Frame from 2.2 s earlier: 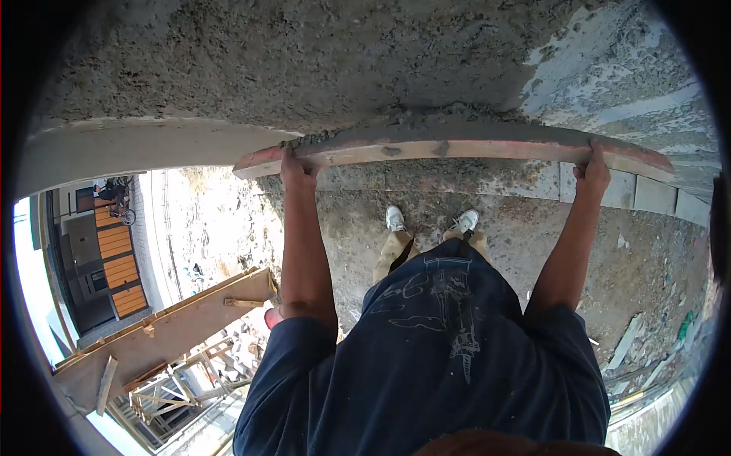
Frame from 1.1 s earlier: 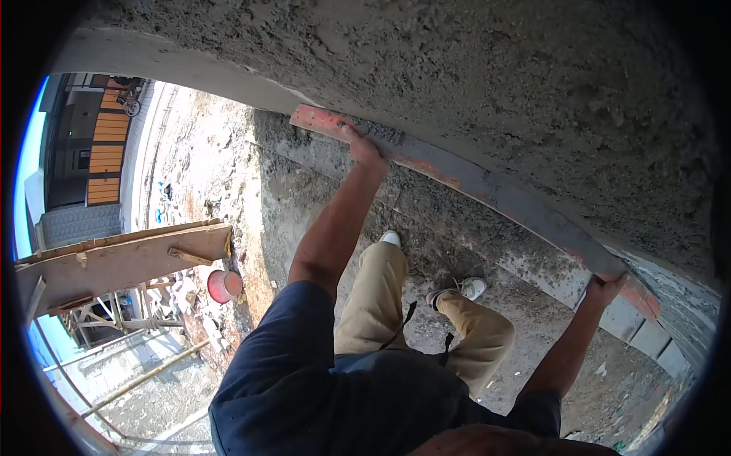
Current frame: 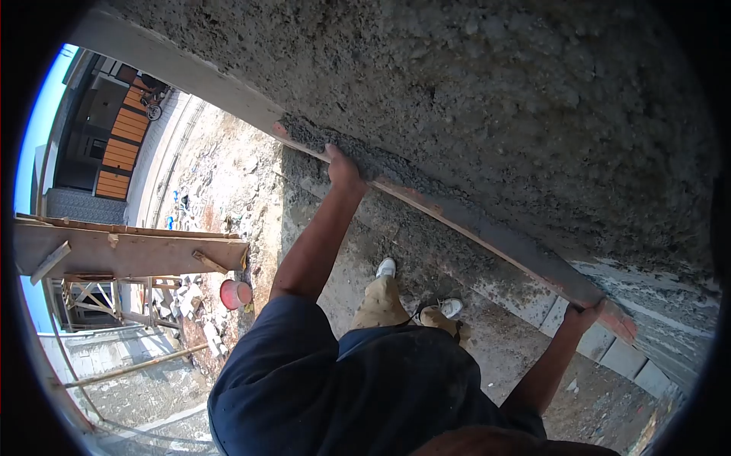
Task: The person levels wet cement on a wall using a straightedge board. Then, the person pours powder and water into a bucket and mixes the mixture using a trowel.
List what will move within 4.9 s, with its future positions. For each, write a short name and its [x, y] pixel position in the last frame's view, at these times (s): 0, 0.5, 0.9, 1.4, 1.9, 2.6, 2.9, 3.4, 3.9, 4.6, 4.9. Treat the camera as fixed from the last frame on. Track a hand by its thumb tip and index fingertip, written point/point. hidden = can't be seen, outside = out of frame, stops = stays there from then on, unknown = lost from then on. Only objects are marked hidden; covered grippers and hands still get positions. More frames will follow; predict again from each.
long reddish straightedge board: [457, 214] [412, 197] [370, 168] [350, 157] [346, 150] [443, 231] [462, 234] [469, 228] [441, 208] [440, 196] [425, 164]
left hand: [331, 144]/[347, 142] [290, 120]/[312, 110] [238, 92]/[264, 83] [207, 69]/[227, 55] [190, 79]/[212, 68] [324, 177]/[338, 176] [370, 196]/[388, 193] [382, 181]/[398, 181] [346, 148]/[365, 151] [316, 120]/[338, 125] [274, 95]/[302, 99]
right hand: [605, 299]/[599, 286] [597, 288]/[591, 273] [580, 274]/[572, 258] [578, 266]/[571, 248] [588, 279]/[583, 269] [597, 325]/[594, 318] [596, 311]/[592, 301] [593, 296]/[589, 288] [601, 296]/[594, 287] [619, 302]/[613, 290] [631, 298]/[626, 284]

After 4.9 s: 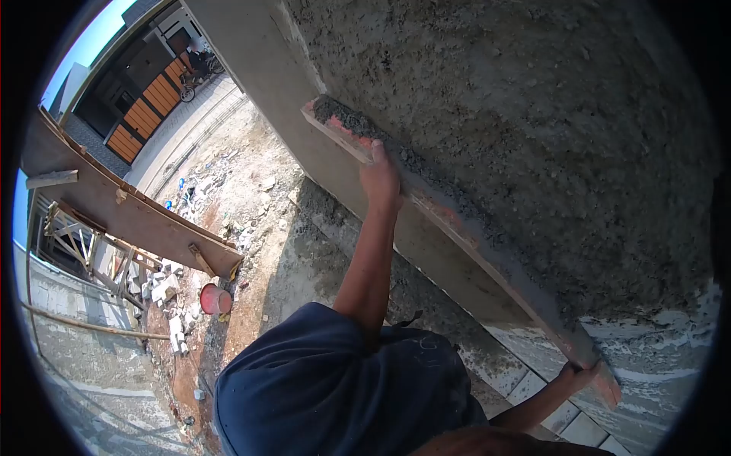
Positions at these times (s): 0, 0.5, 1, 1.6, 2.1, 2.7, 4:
long reddish straightedge board: [468, 231] [504, 247] [528, 287] [593, 301] [593, 296] [655, 297] [499, 189]
left hand: [373, 140]/[390, 152] [356, 115]/[372, 120] [326, 119]/[345, 115] [341, 123]/[360, 124] [341, 125]/[366, 126] [349, 107]/[374, 107] [330, 71]/[366, 89]
right hand: [601, 356]/[597, 347] [625, 363]/[619, 357] [599, 361]/[597, 381] unknown

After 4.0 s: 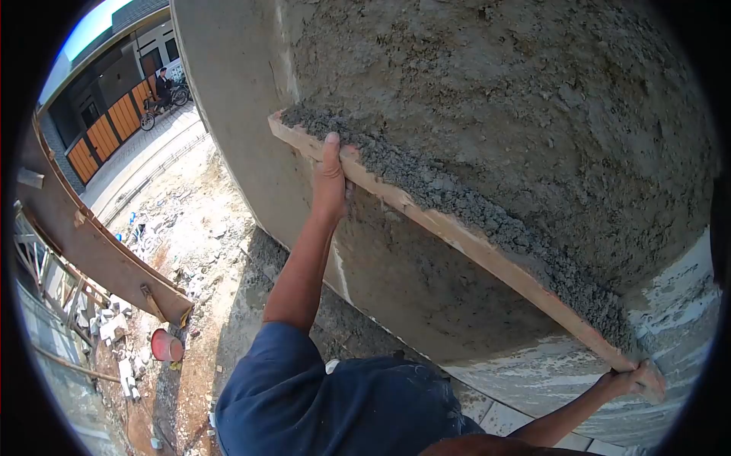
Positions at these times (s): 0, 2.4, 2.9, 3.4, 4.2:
long reddish straightedge board: [471, 242] hidden hidden [513, 322] [451, 328]

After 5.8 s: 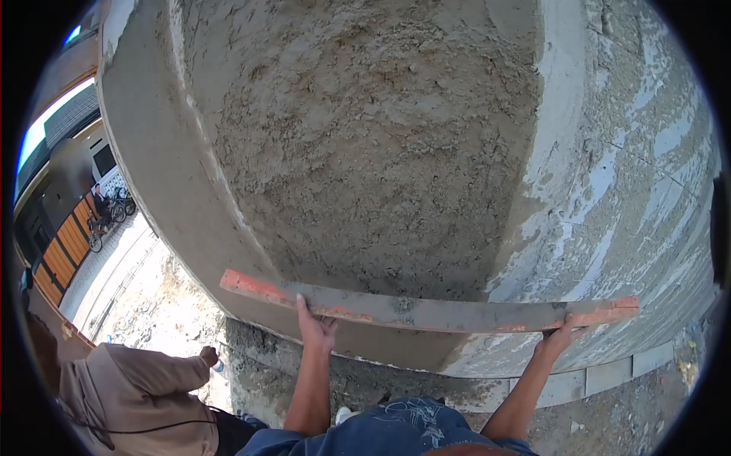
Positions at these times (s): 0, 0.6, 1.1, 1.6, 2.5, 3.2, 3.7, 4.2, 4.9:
long reddish straightedge board: [432, 316] [404, 281] [467, 266] [466, 274] [452, 254] [416, 190] [451, 222] [379, 144] [357, 29]
left hand: [299, 298]/[318, 295] [331, 277]/[356, 275] [391, 266]/[395, 264] [381, 268]/[386, 270] [386, 247]/[397, 246] [303, 169]/[322, 181] [391, 200]/[394, 208] [303, 123]/[316, 146] [237, 41]/[254, 57]
right hand: [573, 314]/[584, 323] [597, 288]/[623, 265] [607, 261]/[612, 248] [593, 275]/[600, 260] [603, 269]/[606, 255] [585, 218]/[592, 198] [617, 238]/[624, 223] [585, 177]/[602, 166] [566, 73]/[586, 43]

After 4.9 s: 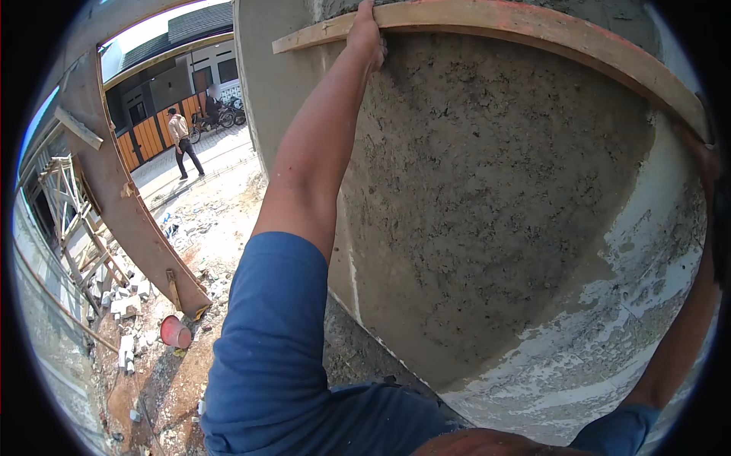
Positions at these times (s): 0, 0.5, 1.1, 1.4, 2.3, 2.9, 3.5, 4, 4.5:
long reddish straightedge board: [480, 17] [497, 117] [481, 256] [459, 294] [445, 214] [492, 275] [498, 221] [534, 101] outside
left hand: [370, 0]/[386, 20] [408, 79]/[420, 107] [423, 208]/[431, 223] [427, 259]/[432, 259] [402, 163]/[409, 165] [469, 234]/[468, 231] [451, 160]/[455, 175] [446, 38]/[451, 69] outside

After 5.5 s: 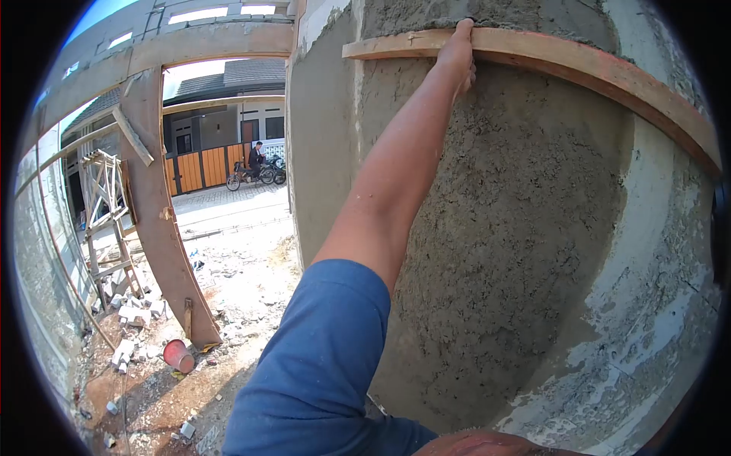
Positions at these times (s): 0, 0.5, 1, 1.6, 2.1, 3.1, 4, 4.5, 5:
long reddish straightedge board: [543, 54] [583, 115] [538, 15] [595, 79] [611, 82] hidden [481, 429] [475, 454] outside
left hand: [469, 22]/[473, 49] [489, 58]/[490, 89] outside [466, 30]/[475, 64] [476, 36]/[483, 72] unknown

